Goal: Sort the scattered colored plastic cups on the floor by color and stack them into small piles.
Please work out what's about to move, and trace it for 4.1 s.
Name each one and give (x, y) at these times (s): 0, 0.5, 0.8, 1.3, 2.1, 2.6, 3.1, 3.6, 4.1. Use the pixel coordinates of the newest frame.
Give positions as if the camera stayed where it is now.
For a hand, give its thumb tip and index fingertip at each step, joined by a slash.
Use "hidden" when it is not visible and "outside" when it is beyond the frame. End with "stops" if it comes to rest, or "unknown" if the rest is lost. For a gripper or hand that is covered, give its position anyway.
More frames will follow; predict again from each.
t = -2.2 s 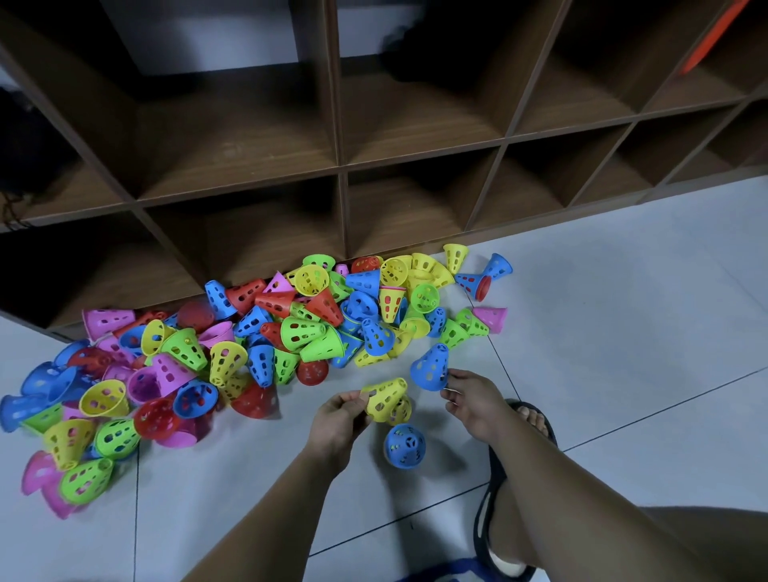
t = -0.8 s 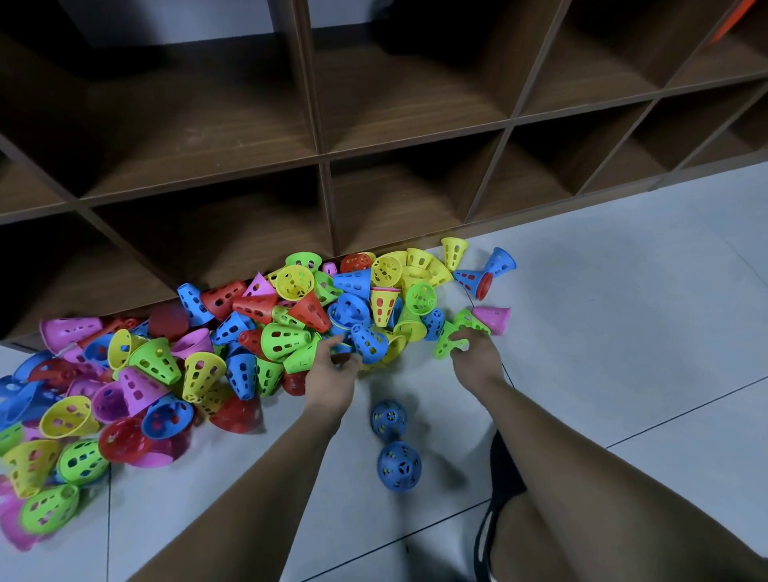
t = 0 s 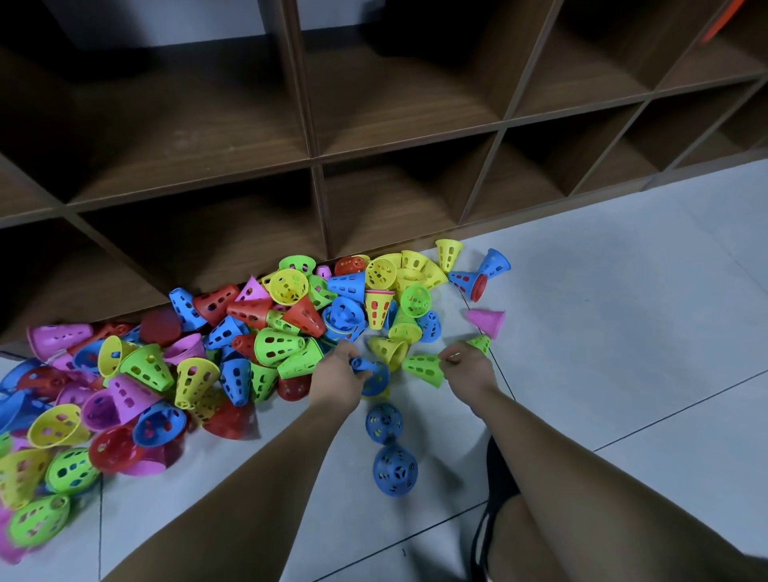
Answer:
blue perforated cup: (371, 376) (369, 404) (378, 412) hidden hidden hidden hidden hidden hidden
green perforated cup: (424, 368) (415, 372) (402, 391) (391, 409) (385, 424) (385, 424) (385, 424) (385, 424) hidden
green perforated cup: (479, 344) (479, 344) (479, 344) (479, 344) (474, 349) (466, 374) (414, 403) (379, 454) (375, 456)
yellow perforated cup: (358, 417) (358, 417) (358, 417) (358, 417) (390, 385) (365, 379) (334, 422) (317, 426) (339, 415)
left hand: (368, 371)/(355, 360) (365, 406)/(351, 394) (383, 427)/(377, 412) (377, 433)/(373, 417) (380, 393)/(387, 371) (354, 384)/(350, 389) (330, 404)/(332, 406) (328, 415)/(324, 413) (327, 388)/(327, 406)
right hand: (447, 364)/(441, 360) (431, 381)/(430, 376) (418, 402)/(414, 392) (415, 410)/(408, 404) (476, 370)/(487, 338) (480, 370)/(471, 363) (425, 387)/(425, 384) (414, 413)/(406, 414) (409, 427)/(403, 427)

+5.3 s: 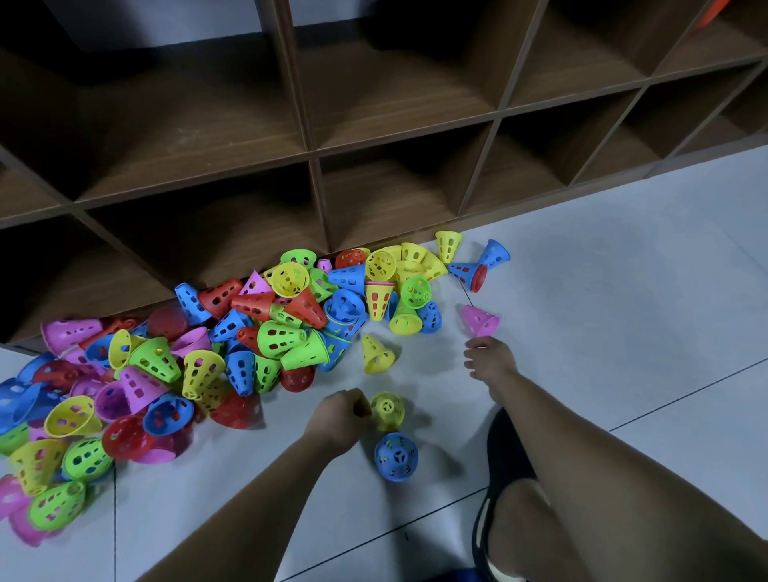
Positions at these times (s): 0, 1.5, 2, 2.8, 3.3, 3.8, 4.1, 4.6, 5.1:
yellow perforated cup: (377, 354) (375, 382) (385, 408) hidden hidden hidden hidden hidden hidden
pink perforated cup: (479, 322) (430, 344) (413, 377) (388, 410) stops
yellow cup with red and pink cups nested inside: (379, 299) (379, 299) (379, 299) (379, 299) (379, 299) (384, 300) (382, 303) (360, 338) (358, 372)
light green solid cup: (406, 320) (406, 320) (406, 320) (406, 320) (406, 320) (405, 321) (409, 330) (414, 291) (424, 338)
left hand: (373, 424)/(366, 418) (345, 385)/(348, 372) (361, 405)/(367, 397) (360, 397)/(361, 391) (364, 316)/(369, 308) (376, 306)/(381, 298) (373, 319)/(376, 308) (342, 336)/(351, 333) (327, 373)/(329, 370)
right hand: (473, 360)/(466, 352) (435, 368)/(432, 358) (417, 399)/(409, 389) (417, 382)/(411, 379) (434, 325)/(420, 312) (424, 340)/(415, 324) (432, 336)/(420, 323) (442, 307)/(431, 296) (431, 324)/(445, 322)

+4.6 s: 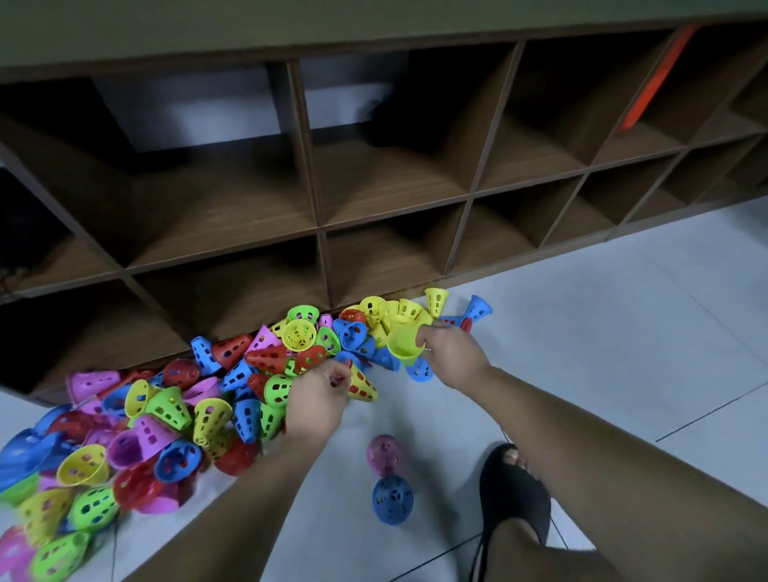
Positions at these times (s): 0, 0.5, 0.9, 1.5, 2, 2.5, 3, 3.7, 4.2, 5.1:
yellow cup with red and pink cups nested inside: (359, 383) (357, 413) (385, 424) (382, 446) (380, 459) hidden hidden hidden hidden hidden
light green solid cup: (406, 341) (414, 381) (427, 396) (402, 422) (397, 440) (397, 442) (416, 422) hidden hidden hidden
stack of nested multicolored cups: (392, 499) (392, 499) (392, 499) (392, 499) (392, 499) (392, 499) (392, 499) (398, 451) (412, 381) (411, 382)
stack of nested multicolored cups: (384, 456) (384, 456) (384, 456) (384, 456) (384, 456) (384, 456) (384, 456) (418, 419) (435, 366) (442, 353)
blue perforated cup: (419, 368) (419, 368) (419, 368) (419, 368) (419, 368) (419, 368) (419, 368) (419, 368) (419, 368) (436, 354)
left hand: (343, 380)/(351, 378) (331, 413)/(332, 410) (358, 429)/(362, 427) (368, 446)/(371, 445) (370, 449)/(369, 450) (378, 441)/(385, 441) (393, 426)/(397, 428) (388, 430)/(391, 444) (403, 365)/(409, 369) (435, 346)/(445, 337)
right hand: (430, 354)/(421, 344) (420, 367)/(431, 365) (444, 371)/(452, 380) (416, 400)/(419, 411) (412, 419)/(411, 428) (406, 424)/(418, 433) (440, 408)/(439, 415) (432, 409)/(427, 408) (449, 373)/(444, 372) (465, 341)/(458, 333)

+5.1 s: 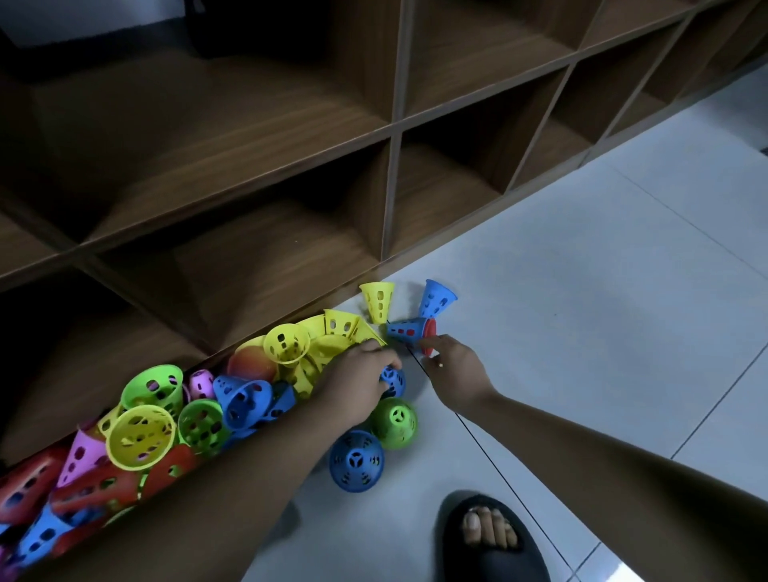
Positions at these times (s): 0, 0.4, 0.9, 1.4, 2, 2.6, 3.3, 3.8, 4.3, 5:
blue perforated cup: (391, 382) (394, 370) (406, 399) (395, 430) hidden hidden hidden hidden hidden hidden
blue cup with red cup nested inside: (413, 332) (436, 354) (449, 367) (402, 397) (392, 421) (392, 421) (392, 421) hidden hidden hidden
green perforated cup: hidden hidden hidden (362, 400) (357, 381) (376, 379) (410, 398) (383, 426) hidden hidden
blue perforated cup: (436, 299) (436, 299) (436, 299) (436, 299) (436, 299) (432, 314) (450, 339) (404, 410) (388, 421) (388, 421)
yellow perforated cup: (329, 349) (329, 349) (329, 349) (329, 349) (329, 349) (329, 349) (329, 349) (329, 349) (332, 353) (351, 350)
left hand: (386, 379)/(399, 361) (390, 367)/(393, 347) (401, 394)/(407, 372) (368, 414)/(365, 396) (351, 390)/(357, 372) (363, 373)/(360, 371) (383, 376)/(392, 373) (359, 400)/(374, 388) (336, 374)/(337, 362) (338, 346)/(340, 345)
right hand: (430, 358)/(417, 347) (463, 369)/(463, 362) (479, 383)/(480, 377) (435, 400)/(433, 393) (446, 346)/(434, 335) (457, 335)/(448, 327) (476, 352)/(473, 346) (436, 400)/(434, 399) (415, 352)/(404, 348) (394, 315)/(378, 307)

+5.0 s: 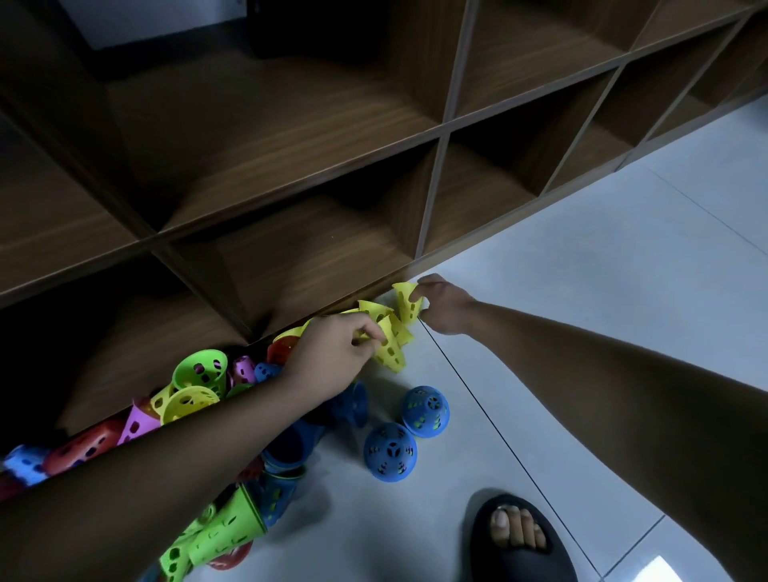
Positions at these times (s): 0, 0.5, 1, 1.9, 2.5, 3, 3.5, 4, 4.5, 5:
yellow perforated cup: (407, 301) (464, 312) (466, 379) (426, 413) (426, 413) (426, 413) hidden hidden hidden hidden
yellow perforated cup: (386, 344) (438, 356) (424, 396) hidden hidden hidden hidden hidden hidden hidden
yellow perforated cup: (401, 332) (401, 332) (401, 332) (401, 332) (408, 360) (446, 374) (432, 421) hidden hidden hidden
yellow perforated cup: (325, 334) (325, 334) (325, 334) (332, 343) (335, 349) (388, 325) (424, 389) (429, 413) stops
yellow perforated cup: hidden hidden hidden (352, 383) (352, 383) (352, 383) (352, 383) (352, 383) (349, 381) (350, 364)
yellow perforated cup: (373, 311) (373, 311) (373, 311) (373, 311) (373, 311) (373, 311) (373, 311) (373, 311) (371, 322) (383, 326)
left hand: (378, 339)/(380, 339) (407, 336)/(414, 329) (396, 372)/(410, 377) (344, 345)/(345, 341) (335, 342)/(340, 335) (369, 298)/(382, 291) (393, 364)/(406, 358) (364, 373)/(366, 364) (336, 388)/(364, 376) (345, 375)/(344, 370)
right hand: (427, 313)/(411, 305) (488, 319)/(489, 315) (493, 387)/(478, 382) (428, 354)/(409, 352) (432, 357)/(417, 353) (471, 367)/(458, 348) (460, 390)/(451, 388) (445, 355)/(431, 358) (400, 326)/(381, 321) (404, 326)/(394, 327)

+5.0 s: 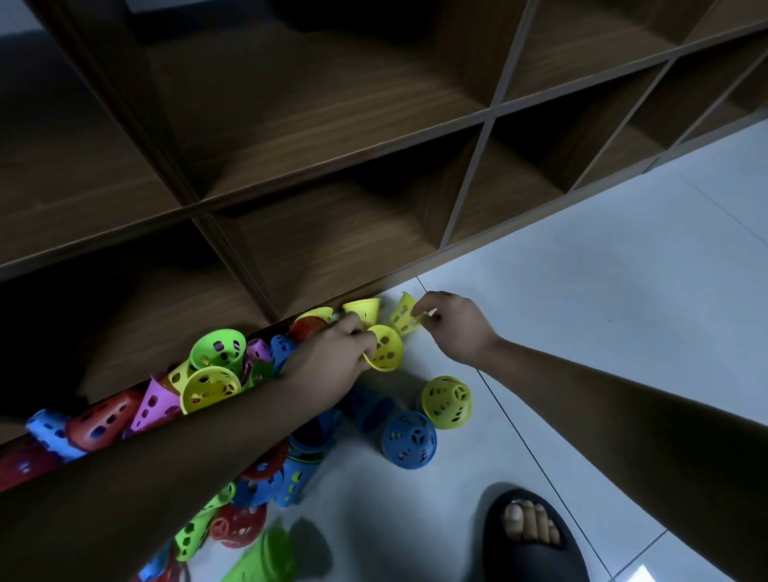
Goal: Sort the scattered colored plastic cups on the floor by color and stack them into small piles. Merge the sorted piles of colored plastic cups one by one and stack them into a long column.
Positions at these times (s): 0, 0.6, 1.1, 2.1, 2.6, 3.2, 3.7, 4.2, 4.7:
stack of nested multicolored cups: (409, 439) (409, 439) (409, 439) (451, 335) (410, 289) stops
stack of nested multicolored cups: (445, 402) (445, 402) (445, 402) (498, 322) (468, 283) (443, 274) stops
yellow perforated cup: (382, 348) (423, 392) (414, 440) (455, 326) (413, 276) stops
yellow perforated cup: (406, 314) (460, 363) (449, 404) hidden hidden hidden hidden hidden hidden
yellow plastic cup: (362, 311) (362, 311) (362, 311) (362, 311) (382, 318) (383, 341) (339, 476) (324, 547) (313, 537)
yellow perforated cup: hidden hidden hidden hidden hidden hidden (382, 384) (402, 401) (348, 549)
left hand: (366, 360)/(366, 356) (371, 387)/(375, 412) (381, 439)/(382, 450) (440, 352)/(434, 340) (377, 327)/(383, 304) (365, 310)/(370, 308) (310, 453)/(314, 440) (301, 527)/(304, 518) (303, 535)/(305, 522)
right hand: (427, 316)/(416, 316) (486, 370)/(470, 367) (478, 406)/(473, 404) (461, 383)/(490, 328) (423, 312)/(452, 297) (415, 378)/(417, 365) (395, 401)/(392, 363) (419, 388)/(417, 389) (376, 522)/(378, 539)

